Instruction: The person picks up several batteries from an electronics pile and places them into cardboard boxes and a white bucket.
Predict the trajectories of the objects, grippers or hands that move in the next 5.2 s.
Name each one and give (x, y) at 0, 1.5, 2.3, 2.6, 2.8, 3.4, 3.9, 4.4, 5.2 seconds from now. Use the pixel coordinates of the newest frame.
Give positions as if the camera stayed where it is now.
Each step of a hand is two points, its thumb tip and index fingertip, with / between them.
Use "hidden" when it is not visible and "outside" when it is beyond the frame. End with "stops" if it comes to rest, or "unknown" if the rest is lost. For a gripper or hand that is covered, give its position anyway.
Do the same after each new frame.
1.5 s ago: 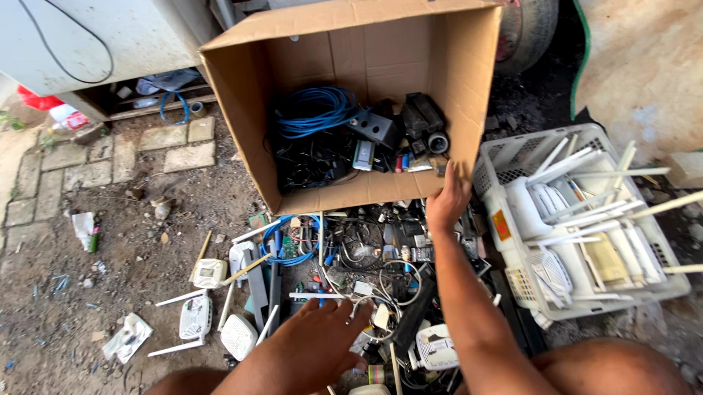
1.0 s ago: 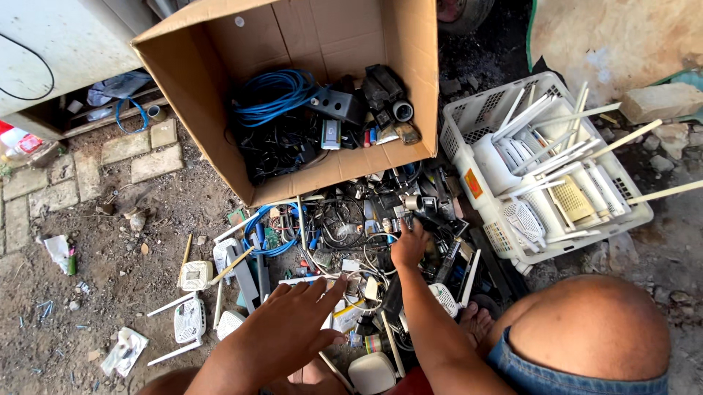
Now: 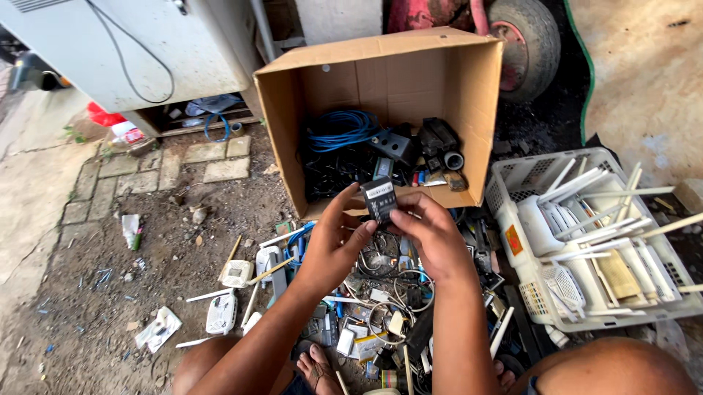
small black phone battery with white label: (380, 201) (370, 242) (372, 231) (370, 233) (371, 234) (371, 236) (372, 235) (375, 234) (355, 224)
left hand: (372, 224)/(353, 190) (379, 253)/(379, 217) (384, 246)/(389, 233) (384, 248)/(385, 238) (386, 249)/(386, 239) (391, 253)/(393, 234) (383, 251)/(388, 230) (383, 251)/(389, 230) (376, 240)/(372, 192)
right hand: (392, 211)/(393, 204) (403, 230)/(406, 202) (400, 232)/(406, 206) (401, 230)/(406, 204) (401, 231)/(406, 204) (400, 230)/(405, 203) (402, 234)/(405, 206) (402, 234)/(405, 206) (376, 242)/(382, 213)

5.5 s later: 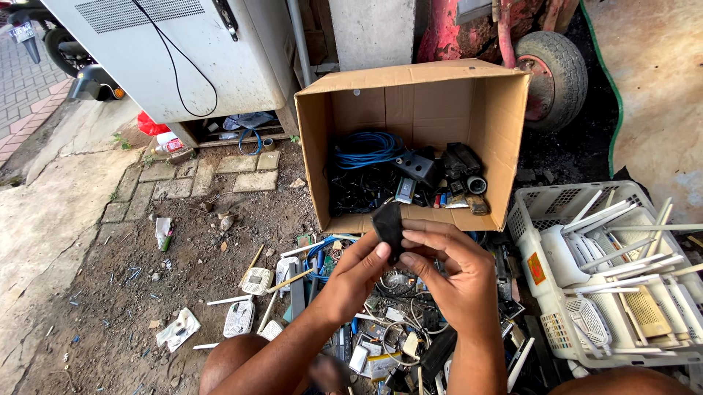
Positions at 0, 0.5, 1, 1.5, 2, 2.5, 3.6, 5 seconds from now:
small black phone battery with white label: (389, 228) (397, 229) (378, 223) (382, 228) (439, 232) (443, 201) (438, 193) (438, 193)
left hand: (390, 249)/(411, 228) (382, 239)/(405, 230) (399, 247)/(403, 230) (372, 228)/(398, 226) (415, 345)/(424, 304) (409, 363)/(415, 335) (388, 326)/(390, 284) (391, 249)/(397, 235)
right hand: (404, 256)/(403, 235) (412, 249)/(418, 225) (389, 255)/(393, 224) (388, 256)/(398, 227) (441, 244)/(442, 239) (444, 210)/(447, 210) (425, 291)/(420, 285) (418, 237)/(418, 220)

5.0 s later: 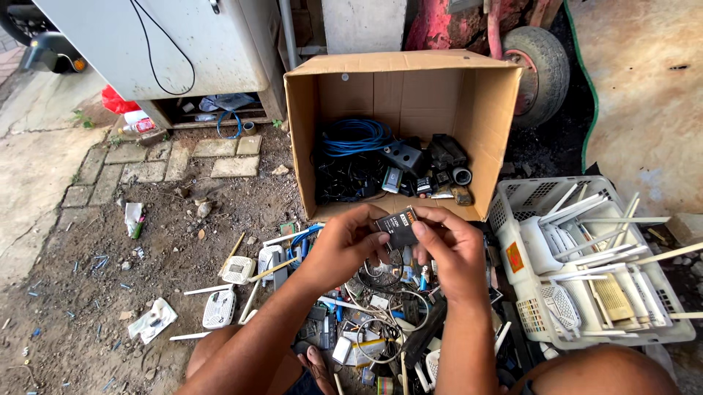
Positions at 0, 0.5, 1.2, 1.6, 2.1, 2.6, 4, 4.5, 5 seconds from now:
black Evercoss phone battery: (398, 228) (412, 258) (414, 249) (413, 241) (401, 241) (449, 187) (448, 174) stops
rusty oblong phone battery: (459, 295) (459, 295) (459, 295) (459, 295) (459, 295) hidden hidden (421, 220) (434, 234)
left hand: (388, 238)/(394, 224) (404, 258)/(393, 257) (409, 259)/(395, 256) (402, 250)/(391, 248) (408, 276)/(405, 265) (326, 355)/(318, 349) (404, 377)/(416, 324) (403, 274)/(398, 240) (412, 254)/(418, 246)
right hand: (416, 226)/(415, 210) (426, 237)/(429, 223) (428, 232)/(429, 223) (418, 236)/(417, 224) (401, 246)/(404, 235) (446, 202)/(449, 195) (443, 276)/(450, 271) (437, 214)/(427, 211) (459, 234)/(444, 199)

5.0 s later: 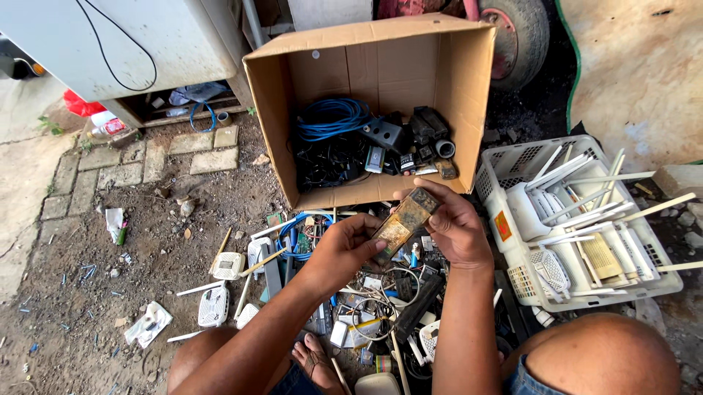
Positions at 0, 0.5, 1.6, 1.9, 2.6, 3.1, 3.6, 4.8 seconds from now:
rusty oblong phone battery: (403, 224) (409, 254) (555, 193) (602, 231) (566, 256) hidden hidden hidden
long black Dell laptop battery: (418, 306) (418, 306) (418, 306) (418, 306) (418, 306) (418, 306) (418, 306) (393, 177)
left hand: (386, 245)/(393, 235) (383, 240)/(388, 231) (384, 244)/(389, 228) (397, 249)/(405, 237) (403, 242)/(404, 235) (394, 217)/(397, 208) (321, 207)/(325, 193) (351, 238)/(331, 201)
right hand: (432, 220)/(415, 183) (430, 215)/(418, 173) (504, 185)/(491, 173) (571, 238)/(572, 230) (541, 281)/(552, 285) (513, 244)/(509, 229) (415, 281)/(409, 274) (406, 190)/(390, 138)

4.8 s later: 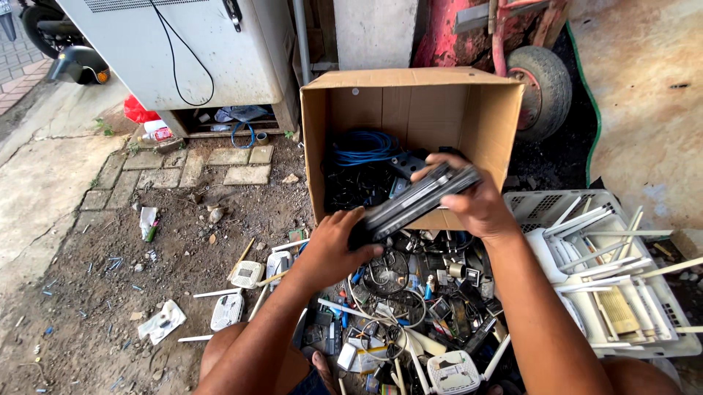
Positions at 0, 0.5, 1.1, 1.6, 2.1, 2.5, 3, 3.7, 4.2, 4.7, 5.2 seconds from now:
long black Dell laptop battery: (415, 204) (432, 195) (433, 206) (426, 205) stops
left hand: (379, 247)/(363, 213) (418, 273)/(411, 254) (431, 280)/(430, 261) stops
right hand: (434, 209)/(423, 164) (462, 173)/(452, 119) (461, 172)/(454, 117) (457, 172)/(448, 119) stops

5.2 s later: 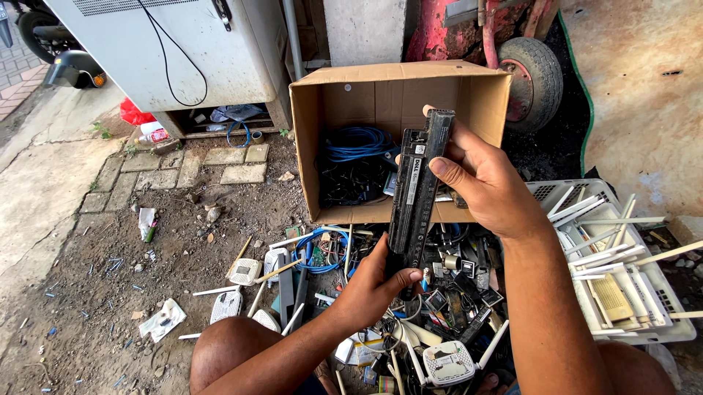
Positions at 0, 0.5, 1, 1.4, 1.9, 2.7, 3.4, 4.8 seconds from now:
long black Dell laptop battery: (417, 197) (417, 196) (396, 189) (393, 185) (394, 188) (408, 174) (405, 172) (392, 164)
left hand: (419, 270)/(416, 249) (420, 270)/(415, 253) (413, 260)/(408, 238) (409, 255)/(406, 236) (407, 252)/(408, 241) (408, 264)/(401, 203) (350, 227)/(339, 181) (331, 197)/(287, 170)
right hand: (432, 161)/(423, 111) (429, 160)/(421, 110) (404, 177)/(400, 128) (398, 187)/(402, 123) (398, 185)/(402, 122) (416, 168)/(407, 115) (434, 162)/(434, 148) (422, 170)/(439, 140)

